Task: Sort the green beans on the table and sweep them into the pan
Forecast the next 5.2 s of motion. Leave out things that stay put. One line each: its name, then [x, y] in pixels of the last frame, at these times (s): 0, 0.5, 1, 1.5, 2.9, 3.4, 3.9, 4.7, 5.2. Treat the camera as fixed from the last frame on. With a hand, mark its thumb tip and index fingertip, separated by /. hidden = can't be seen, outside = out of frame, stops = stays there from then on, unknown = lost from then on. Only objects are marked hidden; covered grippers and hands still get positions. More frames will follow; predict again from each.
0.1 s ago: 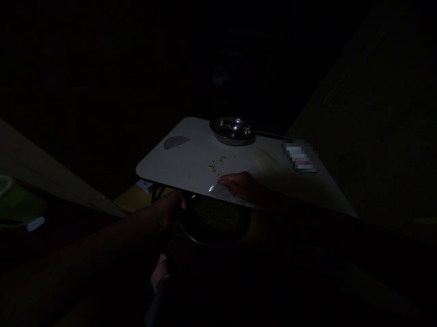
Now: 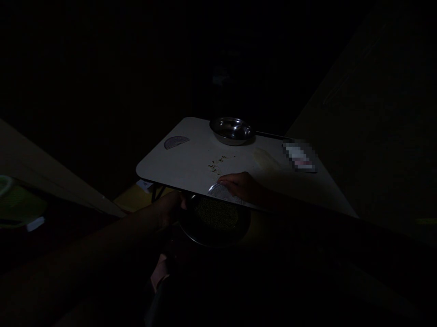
clear plastic protractor: [221, 191] [226, 187] [239, 174] [228, 182] [229, 177] [229, 173] [227, 170] [259, 161] [228, 170]
right hand: [222, 182]/[217, 186] [227, 174]/[221, 177] [242, 166]/[237, 172] [229, 171]/[225, 179] [231, 168]/[226, 173] [233, 164]/[228, 170] [232, 162]/[227, 165] [264, 152]/[260, 154] [231, 161]/[227, 167]

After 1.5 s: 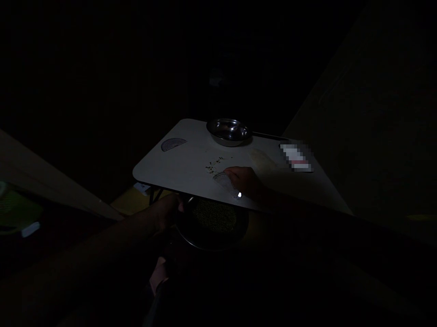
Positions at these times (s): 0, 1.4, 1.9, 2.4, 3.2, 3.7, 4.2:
clear plastic protractor: [226, 183] [227, 178] [226, 174] [225, 171] [256, 161] [226, 170] [223, 174]
right hand: [227, 172]/[223, 180] [228, 169]/[224, 174] [230, 165]/[225, 171] [229, 163]/[225, 166] [261, 152]/[257, 155] [229, 162]/[225, 168] [226, 164]/[222, 171]

